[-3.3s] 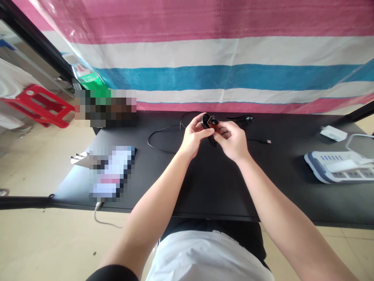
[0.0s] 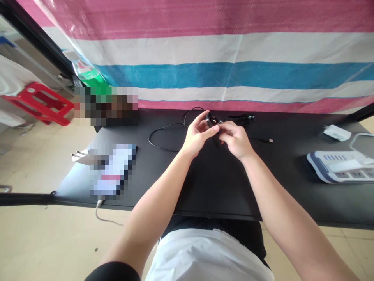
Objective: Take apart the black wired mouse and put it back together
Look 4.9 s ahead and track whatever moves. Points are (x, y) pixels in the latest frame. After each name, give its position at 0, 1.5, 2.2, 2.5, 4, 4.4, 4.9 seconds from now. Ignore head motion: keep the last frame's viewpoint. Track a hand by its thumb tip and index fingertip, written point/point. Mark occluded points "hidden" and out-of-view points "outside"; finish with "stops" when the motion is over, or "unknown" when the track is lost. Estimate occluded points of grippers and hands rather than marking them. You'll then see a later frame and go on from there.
black mouse bottom shell: (214, 130) (205, 135) (207, 136) (208, 137) (209, 142) stops
mouse circuit board with cable: (216, 123) (207, 130) (209, 131) (210, 131) (213, 138) stops
left hand: (220, 128)/(211, 112) (208, 129)/(208, 126) (211, 131)/(211, 127) (211, 131)/(208, 123) (214, 138)/(216, 127) (213, 139)/(217, 128) (210, 139)/(215, 128)
right hand: (219, 136)/(212, 131) (215, 137)/(211, 127) (216, 136)/(215, 117) (214, 137)/(215, 121) (219, 137)/(227, 139) stops

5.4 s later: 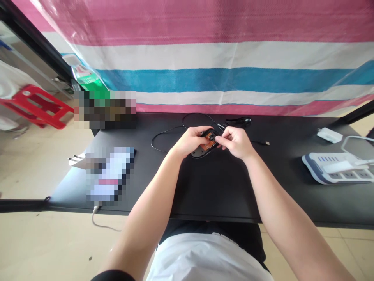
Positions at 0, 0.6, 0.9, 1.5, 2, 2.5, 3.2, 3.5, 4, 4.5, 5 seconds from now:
black mouse bottom shell: (205, 145) (203, 147) (202, 147) (201, 148) (200, 150) (200, 150) (198, 156) (198, 157) (200, 155) (201, 151) (201, 150)
mouse circuit board with cable: (208, 142) (207, 143) (206, 145) (206, 145) (206, 148) (205, 150) (202, 156) (202, 157) (203, 155) (205, 150) (205, 149)
left hand: (209, 143)/(216, 132) (207, 145)/(209, 135) (206, 146)/(209, 137) (204, 147)/(209, 139) (204, 149)/(211, 143) (204, 150)/(211, 145) (201, 156)/(210, 153) (201, 156)/(211, 153) (202, 155)/(211, 151) (204, 152)/(212, 145) (204, 150)/(211, 143)
right hand: (211, 139)/(223, 142) (216, 147)/(221, 147) (217, 147)/(221, 148) (217, 145)/(220, 147) (218, 149)/(219, 151) (217, 150)/(218, 152) (213, 156)/(214, 156) (214, 154)/(213, 156) (214, 153)/(216, 154) (214, 149)/(217, 146) (212, 147)/(217, 144)

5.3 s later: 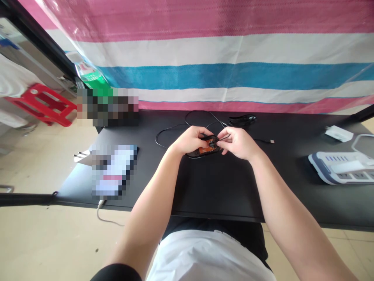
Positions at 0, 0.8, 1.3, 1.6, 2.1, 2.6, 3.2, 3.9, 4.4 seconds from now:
mouse circuit board with cable: (207, 147) (207, 145) (210, 141) (210, 141) (212, 140) (211, 142) stops
left hand: (207, 147)/(214, 140) (206, 147)/(213, 140) (210, 141)/(215, 132) (211, 141)/(215, 132) (212, 141)/(216, 131) (212, 144)/(216, 133) (211, 145)/(216, 136) stops
right hand: (216, 145)/(218, 141) (216, 143)/(218, 146) (218, 135)/(219, 139) (218, 135)/(219, 139) (217, 135)/(222, 141) (222, 139)/(222, 142) (223, 142)/(222, 144) stops

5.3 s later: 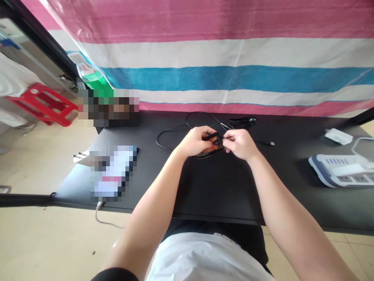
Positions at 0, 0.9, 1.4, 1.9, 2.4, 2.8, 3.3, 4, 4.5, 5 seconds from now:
right hand: (224, 143)/(223, 146) (223, 142)/(222, 145) (219, 140)/(224, 146) (224, 132)/(224, 141) (224, 137)/(227, 146) (223, 135)/(227, 146) (220, 140)/(226, 146) (222, 142)/(229, 149) (224, 147)/(230, 153) (226, 150)/(230, 155)

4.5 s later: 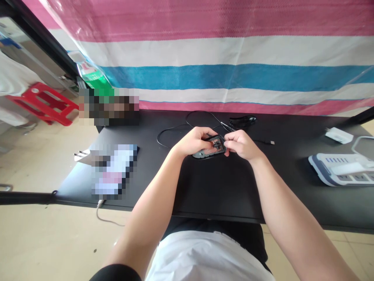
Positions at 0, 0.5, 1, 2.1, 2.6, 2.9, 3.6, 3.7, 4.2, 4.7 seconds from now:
black mouse bottom shell: (209, 148) (208, 149) (208, 147) (218, 139) (220, 140) (219, 138) (218, 143) (221, 146) stops
mouse circuit board with cable: (212, 147) (212, 148) (212, 146) (216, 135) (219, 140) (219, 138) (216, 144) stops
left hand: (212, 149)/(218, 141) (211, 150)/(217, 144) (210, 147)/(216, 141) (216, 138)/(212, 126) (213, 131)/(214, 137) (210, 131)/(212, 136) (207, 126)/(206, 132) (206, 125)/(206, 128) (207, 130)/(209, 126) (209, 130)/(210, 126)
right hand: (224, 146)/(230, 152) (226, 149)/(230, 154) (225, 146)/(229, 150) (219, 139)/(219, 127) (217, 147)/(214, 128) (217, 146)/(213, 127) (213, 152)/(212, 132) (219, 142)/(217, 129) (237, 127)/(234, 122) (235, 128)/(232, 129)

